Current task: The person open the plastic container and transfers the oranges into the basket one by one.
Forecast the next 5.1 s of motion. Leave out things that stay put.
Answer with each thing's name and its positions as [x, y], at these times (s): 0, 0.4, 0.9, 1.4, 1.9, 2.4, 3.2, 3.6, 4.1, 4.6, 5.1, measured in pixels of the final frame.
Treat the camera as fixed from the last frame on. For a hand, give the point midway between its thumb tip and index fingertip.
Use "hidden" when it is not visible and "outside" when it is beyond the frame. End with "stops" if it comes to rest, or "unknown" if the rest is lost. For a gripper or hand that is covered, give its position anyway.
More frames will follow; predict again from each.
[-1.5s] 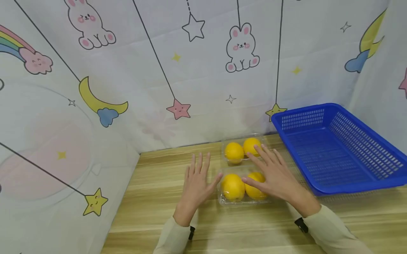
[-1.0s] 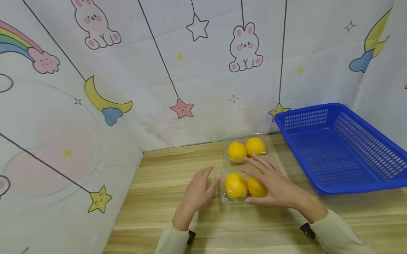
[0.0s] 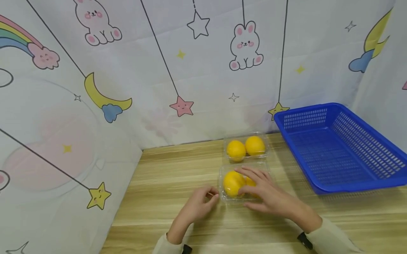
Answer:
left hand: [216, 194] [219, 199] [219, 200] [220, 200] [221, 201] [222, 200] [223, 199] [222, 198] stops

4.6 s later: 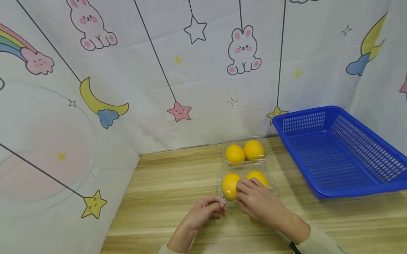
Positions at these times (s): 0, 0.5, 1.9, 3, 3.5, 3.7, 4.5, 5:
left hand: [221, 203] [221, 202] [240, 192] [250, 192] [245, 191] [245, 191] [245, 192] [244, 199]
right hand: [235, 200] [235, 199] [245, 191] [269, 189] [270, 195] stops

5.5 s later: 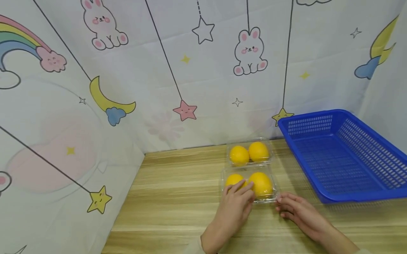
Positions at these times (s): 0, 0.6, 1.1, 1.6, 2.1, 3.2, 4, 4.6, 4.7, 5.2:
left hand: [248, 201] [248, 198] [242, 183] [237, 174] [230, 183] [230, 215] [230, 218] stops
right hand: [272, 197] [272, 197] [271, 197] [270, 198] [270, 198] [255, 182] [229, 183] [226, 182] [227, 183] [228, 186]

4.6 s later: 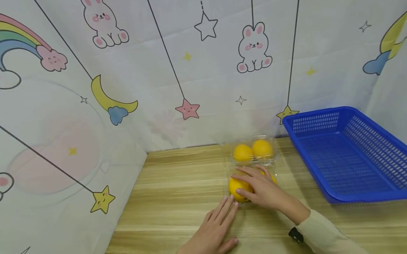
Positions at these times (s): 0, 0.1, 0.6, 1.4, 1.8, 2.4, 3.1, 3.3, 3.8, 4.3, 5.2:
orange: [240, 188] [240, 188] [241, 187] [241, 187] [241, 186] [243, 178] [258, 179] [266, 176] [285, 174] [305, 167] [334, 163]
right hand: [230, 182] [231, 182] [232, 186] [232, 186] [233, 185] [236, 177] [249, 179] [256, 177] [274, 174] [295, 169] [321, 162]

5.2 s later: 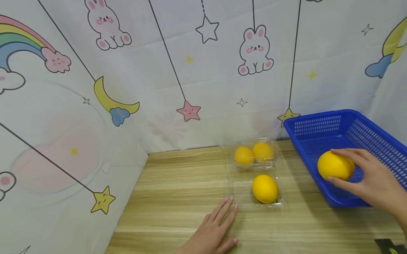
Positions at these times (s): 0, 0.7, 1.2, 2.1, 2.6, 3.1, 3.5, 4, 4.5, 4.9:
orange: [335, 167] [340, 177] [339, 181] [338, 185] stops
right hand: [323, 165] [328, 175] [325, 177] [326, 178] [324, 178] [324, 178] [323, 176] [320, 164] [303, 167] [288, 173]

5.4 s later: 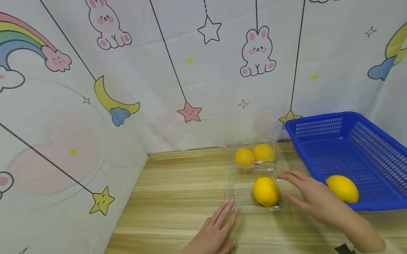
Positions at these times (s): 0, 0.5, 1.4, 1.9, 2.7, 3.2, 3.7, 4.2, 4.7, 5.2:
orange: [266, 191] [266, 191] [261, 192] [259, 191] [260, 192] [262, 191] [273, 185] [295, 172] [318, 162] [328, 157]
right hand: [273, 184] [261, 185] [249, 191] [247, 188] [248, 189] [251, 189] [262, 184] [284, 171] [306, 161] [316, 156]

